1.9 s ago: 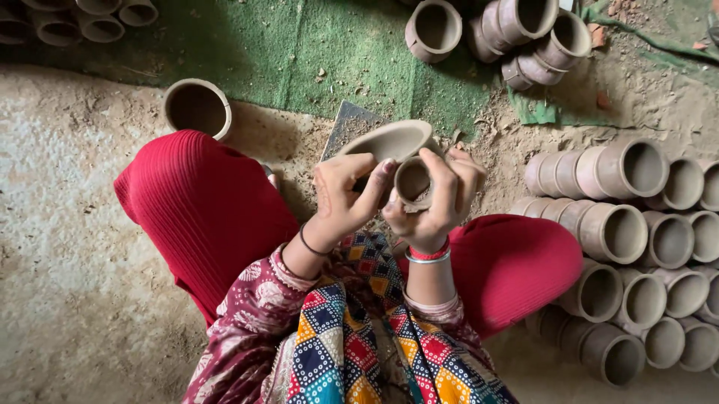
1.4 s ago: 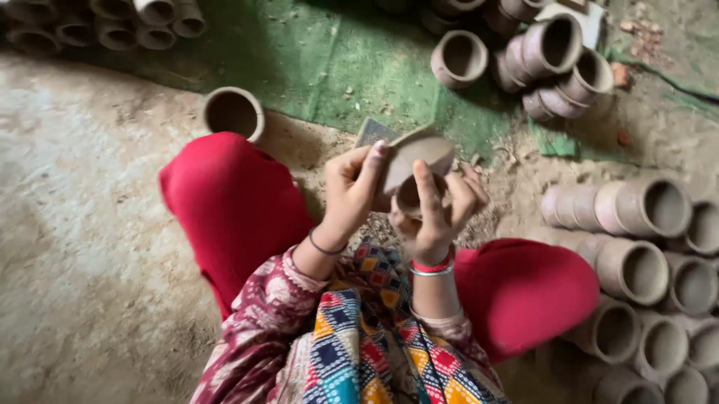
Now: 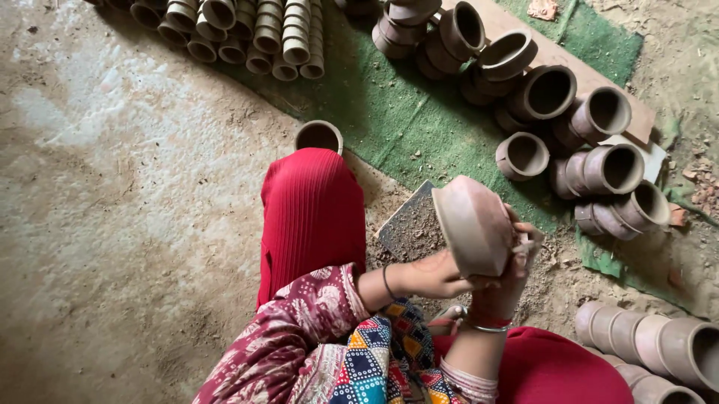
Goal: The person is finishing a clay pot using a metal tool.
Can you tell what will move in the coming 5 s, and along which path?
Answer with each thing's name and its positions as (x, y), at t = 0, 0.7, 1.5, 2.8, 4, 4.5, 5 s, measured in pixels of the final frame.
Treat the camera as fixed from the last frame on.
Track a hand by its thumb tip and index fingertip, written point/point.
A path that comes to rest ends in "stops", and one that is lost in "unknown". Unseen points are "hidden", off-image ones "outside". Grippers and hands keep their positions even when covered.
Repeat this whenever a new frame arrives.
wide clay pot with smooth sides: (473, 227) (474, 253) (488, 247) (453, 205) (434, 192) (444, 211) (433, 208)
metal ring scraping tool: (522, 245) (532, 266) hidden (520, 252) (483, 264) (488, 258) (535, 255)
left hand: (481, 287)/(498, 271) (471, 285)/(506, 244) (462, 287)/(507, 269) (406, 170)/(436, 170) (390, 183)/(416, 178) (397, 186)/(432, 183) (408, 198)/(439, 199)
right hand: (526, 248)/(520, 226) (522, 277)/(535, 246) (551, 260)/(539, 222) (496, 271)/(547, 235) (462, 279)/(506, 250) (457, 253)/(512, 251) (562, 281)/(537, 239)

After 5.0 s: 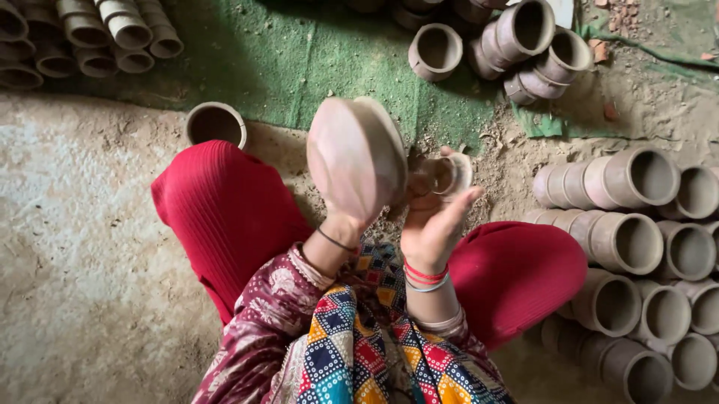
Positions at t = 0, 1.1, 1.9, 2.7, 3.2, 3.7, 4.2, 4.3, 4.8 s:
wide clay pot with smooth sides: (356, 157) (406, 219) (400, 195) (409, 202) (376, 157) (488, 193) (648, 358) (624, 357) (501, 315)
metal ring scraping tool: (451, 175) (515, 188) (420, 219) (480, 179) (449, 175) (564, 240) (688, 391) (644, 379) hidden
left hand: (327, 159)/(358, 146) (368, 180)/(368, 195) (392, 202)/(369, 207) (361, 178)/(368, 192) (358, 164)/(388, 151) (388, 175)/(403, 176) (394, 173)/(405, 174) (393, 173)/(404, 176) (383, 169)/(389, 170)
right hand: (483, 193)/(449, 157) (550, 213)/(513, 162) (393, 222)/(437, 191) (484, 177)/(465, 165) (482, 179)/(445, 149) (584, 251)/(576, 223) (655, 366)/(697, 385) (617, 361)/(654, 375) (487, 306)/(497, 304)

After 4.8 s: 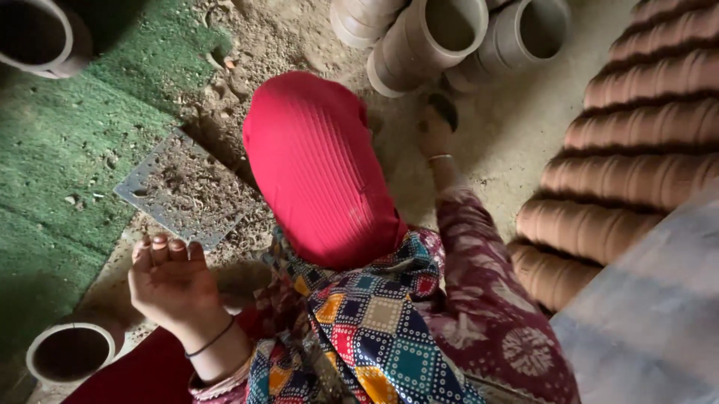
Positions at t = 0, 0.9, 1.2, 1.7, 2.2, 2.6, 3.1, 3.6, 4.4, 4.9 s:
wide clay pot with smooth sides: (436, 114) (431, 123) (428, 125) hidden hidden hidden hidden hidden hidden (365, 158)
metal ring scraping tool: hidden hidden hidden (347, 23) (97, 9) (131, 93) (64, 65) (66, 95) (160, 97) (176, 101)
clay pot with rough ridged sides: (39, 34) (39, 34) (39, 34) (39, 34) (39, 34) (39, 34) (141, 116) (134, 165) (198, 185) (215, 189)
left hand: (138, 254)/(141, 250) (154, 248)/(157, 243) (151, 252)/(153, 248) (142, 237)/(151, 231) (170, 226)/(170, 222) (165, 227)/(166, 224) (140, 226)/(127, 215) (68, 224)/outside (91, 209)/(126, 220) (99, 226)/(128, 209)
right hand: (419, 124)/(424, 111) (411, 131)/(414, 119) (409, 134)/(413, 124) (339, 23)/outside (97, 31)/outside (142, 110)/(121, 83) (45, 76)/(68, 72) (61, 107)/(55, 96) (165, 61)/(143, 114) (190, 62)/(154, 122)

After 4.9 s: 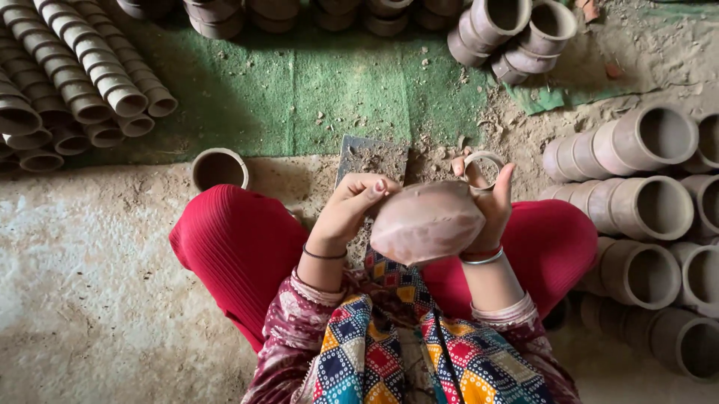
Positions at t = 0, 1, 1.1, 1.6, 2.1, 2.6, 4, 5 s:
clay pot with rough ridged sides: (427, 222) (440, 206) (439, 205) (455, 201) (464, 193) (470, 195) (451, 218) (443, 223)
left hand: (381, 184)/(399, 191) (383, 179)/(393, 199) (383, 178)/(392, 199) (392, 185)/(405, 201) (393, 185)/(414, 188) (405, 203)/(415, 200) (396, 202)/(408, 210) (393, 195)/(405, 209)
right hand: (517, 164)/(461, 167) (506, 153)/(450, 155) (506, 152)/(451, 155) (521, 206)/(478, 210) (531, 220)/(487, 225) (534, 240)/(490, 247) (501, 166)/(447, 179) (505, 172)/(457, 178)

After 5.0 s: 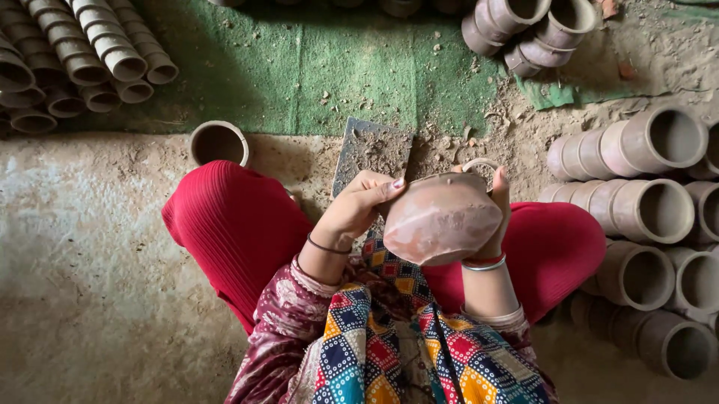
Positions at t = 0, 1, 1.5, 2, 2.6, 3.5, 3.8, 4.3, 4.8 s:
metal ring scraping tool: (481, 175) (484, 183) (479, 185) (479, 185) (478, 189) (479, 189) (479, 191) (451, 250) (474, 182)
clay pot with rough ridged sides: (442, 218) (429, 231) (425, 229) (424, 228) (422, 235) (416, 231) (418, 232) (420, 204) (400, 169)
left hand: (397, 185)/(406, 200) (401, 194)/(418, 198) (398, 190)/(413, 193) (397, 189)/(412, 197) (401, 199)/(404, 213) (400, 199)/(396, 210) (403, 197)/(391, 211) (385, 159)/(402, 154) (367, 183)/(368, 132)
right hand: (509, 171)/(460, 173) (497, 182)/(471, 177) (496, 181)/(466, 177) (495, 181)/(462, 181) (491, 194)/(466, 185) (489, 196)/(474, 174) (489, 202)/(474, 176) (451, 262)/(456, 219) (472, 195)/(482, 154)

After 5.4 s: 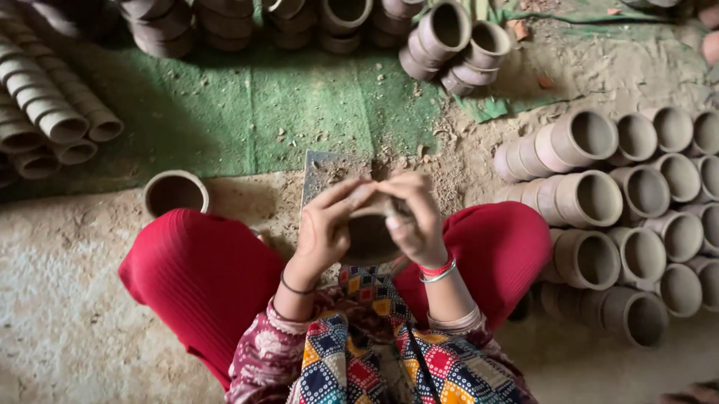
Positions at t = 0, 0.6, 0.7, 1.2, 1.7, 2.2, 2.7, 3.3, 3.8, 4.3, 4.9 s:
metal ring scraping tool: (399, 210) (399, 203) (422, 192) (428, 199) (410, 196) (410, 215) (382, 230) (414, 216) (410, 207) (428, 198) (379, 231)
clay pot with rough ridged sides: (368, 228) (365, 220) (370, 206) (379, 207) (372, 229) (373, 225) (365, 249) (364, 228) (369, 222) (368, 216) (367, 251)
left hand: (339, 215)/(365, 176) (350, 204)/(319, 140) (344, 204)/(325, 147) (342, 222)/(352, 167) (342, 212)/(333, 154) (336, 216)/(316, 157) (359, 234)/(354, 167) (348, 211)/(314, 151) (334, 220)/(352, 179) (333, 222)/(342, 177) (356, 224)/(358, 166)
right hand: (391, 215)/(386, 187) (388, 204)/(390, 185) (402, 195)/(412, 172) (427, 202)/(428, 177) (403, 202)/(393, 184) (410, 217)/(406, 193) (367, 241)/(370, 219) (396, 219)/(403, 196) (412, 214)/(404, 186) (428, 211)/(423, 184) (374, 220)/(374, 211)

